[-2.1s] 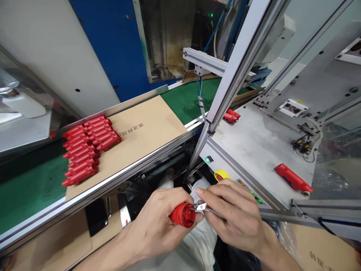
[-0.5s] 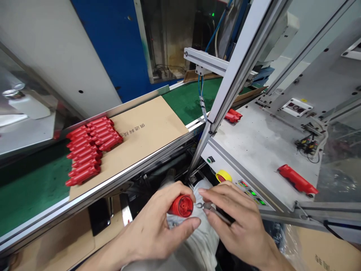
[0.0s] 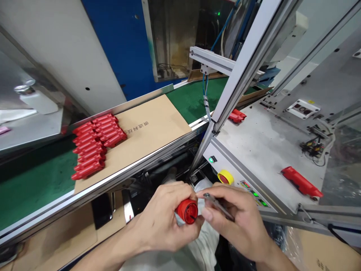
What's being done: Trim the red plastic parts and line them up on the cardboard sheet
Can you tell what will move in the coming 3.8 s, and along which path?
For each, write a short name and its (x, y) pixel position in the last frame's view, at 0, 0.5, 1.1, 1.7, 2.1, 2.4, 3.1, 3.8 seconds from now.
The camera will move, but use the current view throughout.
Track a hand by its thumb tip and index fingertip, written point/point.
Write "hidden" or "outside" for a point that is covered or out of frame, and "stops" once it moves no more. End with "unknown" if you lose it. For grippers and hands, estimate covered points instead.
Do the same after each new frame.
metal cutting pliers: (215, 203) (203, 204) (207, 202) (207, 202) (204, 201) (203, 203) (222, 186) (208, 195)
red plastic part: (187, 210) (184, 213) (185, 209) (186, 206) (186, 207) (186, 207) (176, 184) (178, 193)
left hand: (193, 216)/(186, 214) (188, 219)/(181, 216) (189, 215)/(182, 211) (189, 212)/(182, 210) (189, 211)/(183, 211) (188, 212)/(182, 210) (182, 197)/(182, 183) (181, 202)/(169, 214)
right hand: (202, 209)/(197, 202) (191, 210)/(186, 208) (190, 206)/(188, 204) (202, 202)/(191, 189) (207, 198)/(197, 182) (204, 198)/(199, 184) (213, 194)/(206, 173) (214, 202)/(205, 176)

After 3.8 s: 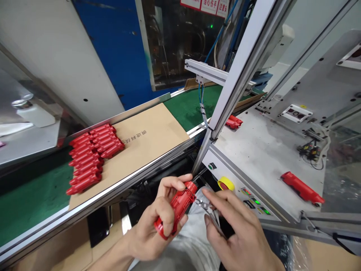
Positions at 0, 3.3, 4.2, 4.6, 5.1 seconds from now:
metal cutting pliers: (208, 208) (208, 186) (229, 192) (217, 202) (212, 203)
red plastic part: (177, 207) (171, 170) (198, 200) (193, 200) (189, 204)
left hand: (180, 217)/(168, 231) (179, 173)/(181, 166) (204, 196)/(208, 191) (200, 200)/(204, 188) (194, 200)/(201, 188)
right hand: (214, 215)/(204, 188) (202, 193)/(199, 193) (213, 197)/(204, 195) (214, 197)/(207, 178) (209, 195)/(204, 177)

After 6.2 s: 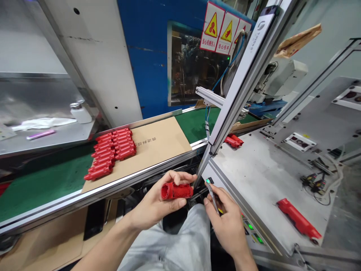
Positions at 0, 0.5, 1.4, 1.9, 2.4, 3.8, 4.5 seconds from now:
metal cutting pliers: (213, 199) (209, 210) (208, 212) (209, 213) (223, 214) (224, 204) (218, 215)
red plastic part: (177, 191) (181, 205) (183, 216) (185, 215) (185, 214) (187, 218) (188, 222)
left hand: (185, 202)/(179, 187) (190, 212)/(177, 214) (189, 214)/(177, 230) (194, 218)/(177, 222) (194, 216)/(180, 220) (194, 216)/(183, 230) (194, 222)/(186, 234)
right hand: (206, 199)/(205, 186) (208, 211)/(204, 192) (211, 212)/(207, 195) (210, 210)/(207, 198) (222, 213)/(220, 195) (218, 205)/(215, 195) (219, 215)/(213, 196)

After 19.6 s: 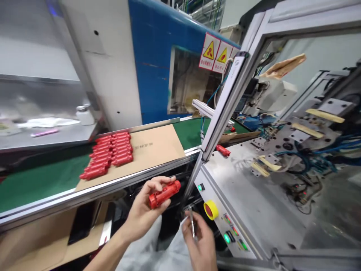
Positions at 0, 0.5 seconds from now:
left hand: (166, 199)/(161, 193) (167, 205)/(163, 204)

